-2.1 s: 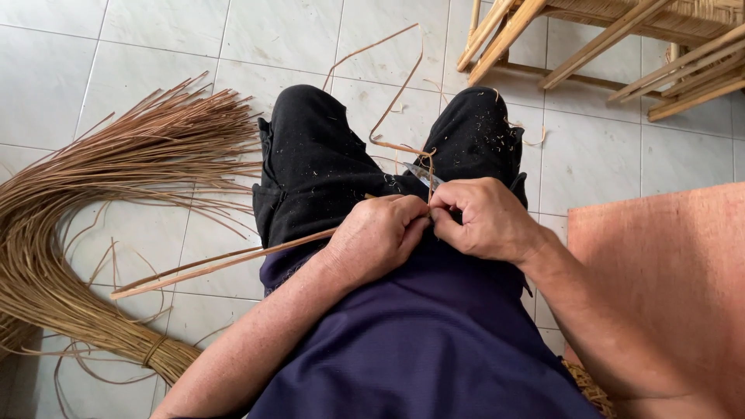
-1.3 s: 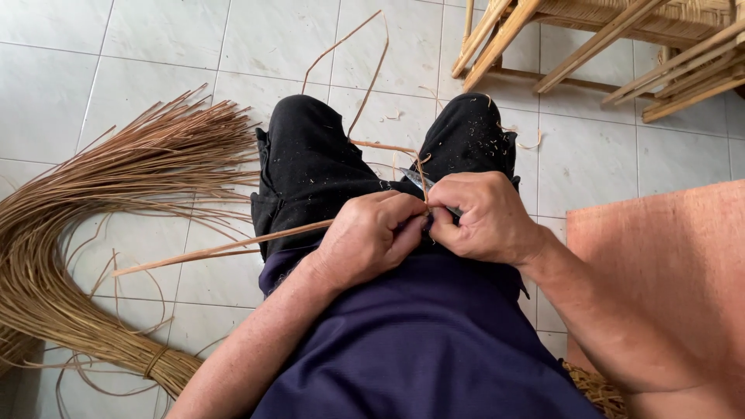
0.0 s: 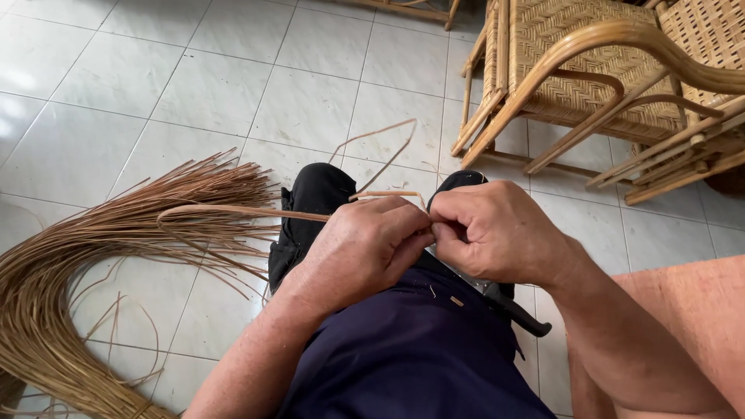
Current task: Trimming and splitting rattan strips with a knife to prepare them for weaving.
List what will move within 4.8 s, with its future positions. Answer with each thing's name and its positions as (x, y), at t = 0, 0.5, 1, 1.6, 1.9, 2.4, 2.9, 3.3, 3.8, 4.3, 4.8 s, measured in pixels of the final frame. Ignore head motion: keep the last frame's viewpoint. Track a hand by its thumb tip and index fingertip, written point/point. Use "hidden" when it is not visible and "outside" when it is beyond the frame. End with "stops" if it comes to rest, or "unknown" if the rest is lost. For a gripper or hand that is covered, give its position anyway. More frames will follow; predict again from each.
long thin rattan strip: (430, 221) (421, 222) (409, 217) (398, 226) (381, 226) (362, 238) (366, 241) (368, 246) (385, 232) (364, 225) (356, 217)
left hand: (430, 237)/(423, 232) (414, 232)/(410, 235) (385, 230)/(379, 238) (386, 235)/(382, 245) (360, 233)/(352, 244) (335, 240)/(330, 249) (328, 238)/(324, 248) (321, 240)/(321, 249) (366, 243)/(365, 241) (345, 233)/(340, 238) (336, 224)/(343, 228)
right hand: (431, 222)/(451, 242) (432, 227)/(436, 243) (432, 214)/(430, 228) (412, 218)/(431, 234) (401, 222)/(416, 233) (381, 236)/(404, 248) (394, 240)/(418, 248) (397, 248)/(424, 252) (388, 217)/(408, 238) (377, 216)/(377, 226) (395, 226)/(372, 193)

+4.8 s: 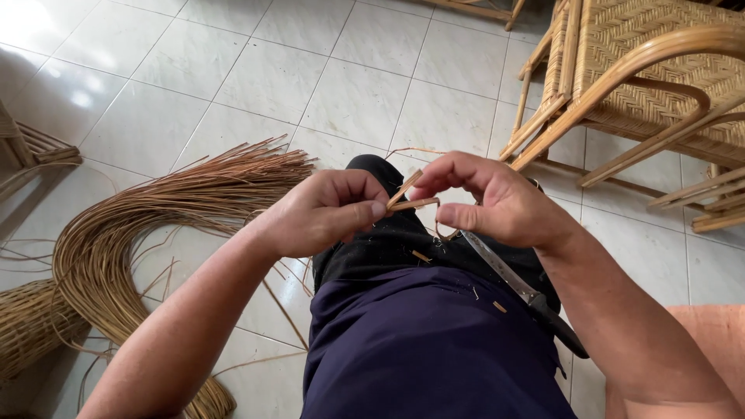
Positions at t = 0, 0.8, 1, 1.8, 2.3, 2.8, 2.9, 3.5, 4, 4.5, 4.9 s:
long thin rattan strip: (398, 206) (414, 214) (413, 216) (407, 237) (411, 231) (410, 228) (405, 228) (440, 207) (431, 212) (428, 210) (439, 199)
left hand: (378, 212)/(384, 217) (396, 235)/(406, 224) (392, 247)/(400, 229) (396, 244)/(395, 258) (381, 251)/(383, 251) (370, 235)/(373, 228) (381, 231)/(383, 224) (440, 227)/(437, 204) (435, 213)/(424, 209) (428, 214)/(417, 214) (448, 206)/(425, 208)
right hand: (437, 218)/(416, 185) (428, 213)/(424, 207) (427, 214)/(425, 209) (416, 234)/(413, 238) (438, 224)/(433, 221) (446, 228)/(444, 235) (432, 234)/(428, 245) (450, 211)/(439, 218) (441, 211)/(425, 224) (437, 216)/(421, 218) (453, 199)/(429, 214)

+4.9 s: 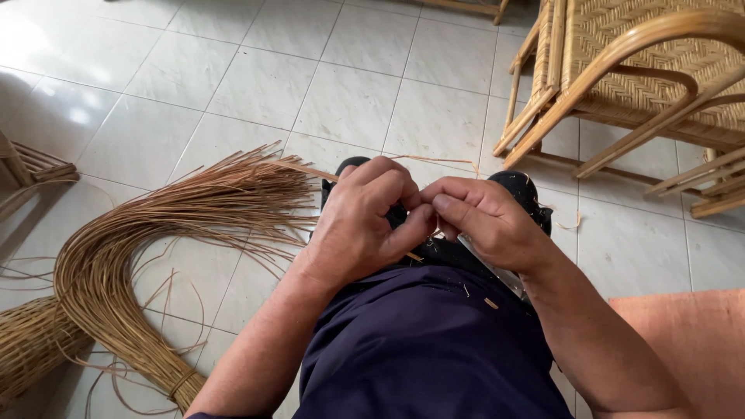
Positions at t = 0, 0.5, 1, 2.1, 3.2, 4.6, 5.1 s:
long thin rattan strip: (424, 201) (419, 202) (407, 211) (402, 218) (415, 208) (410, 217) (409, 229)
left hand: (432, 208)/(410, 211) (424, 212)/(407, 214) (405, 226)/(393, 225) (385, 221)/(380, 221) (389, 213)/(391, 208) (400, 222)/(383, 214) (418, 239)/(395, 246)
right hand: (439, 201)/(417, 217) (425, 211)/(412, 214) (409, 224)/(406, 226) (418, 223)/(405, 232) (444, 202)/(419, 211) (430, 226)/(416, 232) (409, 241)/(415, 253)

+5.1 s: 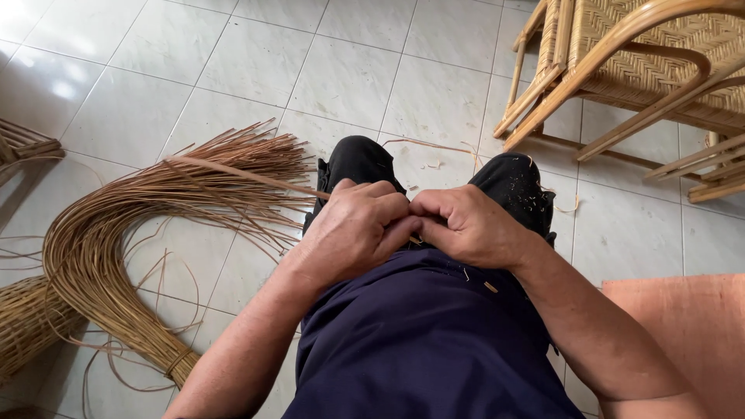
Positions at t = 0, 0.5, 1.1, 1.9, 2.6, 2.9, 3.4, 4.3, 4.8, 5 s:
long thin rattan strip: (412, 211) (400, 226) (392, 190) (386, 127) (378, 187) (382, 194) (389, 194) (324, 91) (488, 188) (502, 178)
black-handled knife: (520, 268) (520, 268) (520, 268) (520, 268) (520, 268) (520, 268) (520, 268) (520, 268) (582, 273) (564, 214)
left hand: (422, 222)/(398, 228) (400, 236)/(381, 243) (245, 200)/(238, 213) (358, 200)/(347, 160) (330, 184)/(327, 181) (338, 196)/(334, 189) (356, 195)/(355, 187) (301, 106)/(298, 105) (475, 199)/(473, 196) (492, 187)/(491, 186)
right hand: (411, 224)/(418, 236) (405, 233)/(404, 241) (477, 196)/(465, 193) (412, 148)/(399, 147) (427, 192)/(412, 190) (433, 200)/(421, 195) (423, 202)/(415, 210) (546, 258)/(557, 237) (570, 290)/(558, 286) (550, 248)/(548, 235)

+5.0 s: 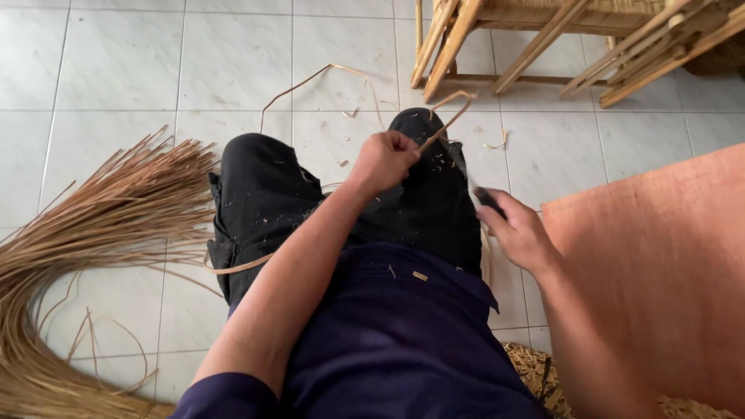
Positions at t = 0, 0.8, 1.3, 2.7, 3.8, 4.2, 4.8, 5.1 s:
long thin rattan strip: (425, 145) (427, 162) (424, 175) (414, 177) (384, 183) (371, 170) (383, 186) (357, 156)
black-handled knife: (471, 186) (431, 160) (430, 159) (425, 163) (428, 141) (465, 162) (458, 204) (439, 221)
left hand: (416, 157)/(416, 155) (423, 176)/(418, 189) (422, 192)/(412, 207) (409, 190)/(402, 203) (373, 200)/(362, 212) (357, 202)/(345, 201) (367, 219)/(354, 216) (350, 185)/(341, 178)
right hand: (480, 208)/(477, 195) (448, 180)/(446, 165) (450, 181)/(450, 163) (449, 180)/(446, 166) (448, 167)/(451, 148) (485, 185)/(493, 163) (474, 227)/(477, 202) (467, 244)/(464, 213)

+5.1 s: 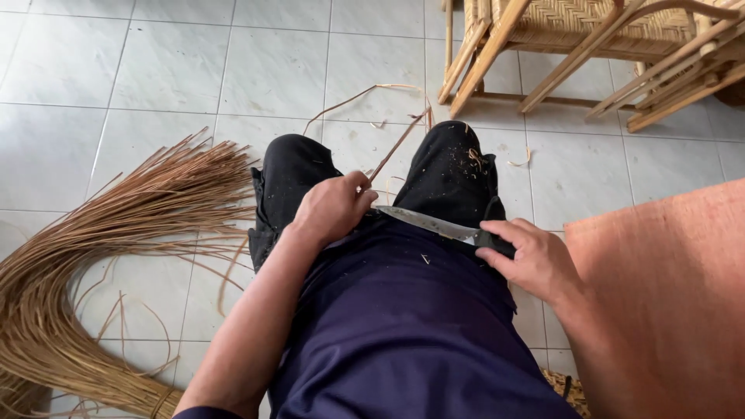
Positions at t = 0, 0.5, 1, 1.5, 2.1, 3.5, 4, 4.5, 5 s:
long thin rattan strip: (378, 169) (370, 152) (327, 141) (349, 151) (349, 156) (357, 171) (363, 182) (359, 186) (376, 179)
black-handled knife: (456, 232) (449, 247) stops
left hand: (371, 195)/(362, 189) (317, 153)/(320, 149) (289, 129)/(294, 122) (328, 157)/(337, 141) (332, 162)/(342, 144) (341, 171)/(337, 157) (353, 187)/(356, 183) (342, 197)/(354, 190) (369, 193)/(376, 190)
right hand: (484, 255)/(481, 225) (438, 162)/(433, 113) (376, 169)/(358, 174) (380, 164)/(360, 171) (375, 169)/(358, 179) (390, 184)/(371, 192) (378, 189)/(372, 200) (371, 188)/(376, 193) (379, 173)/(401, 182)

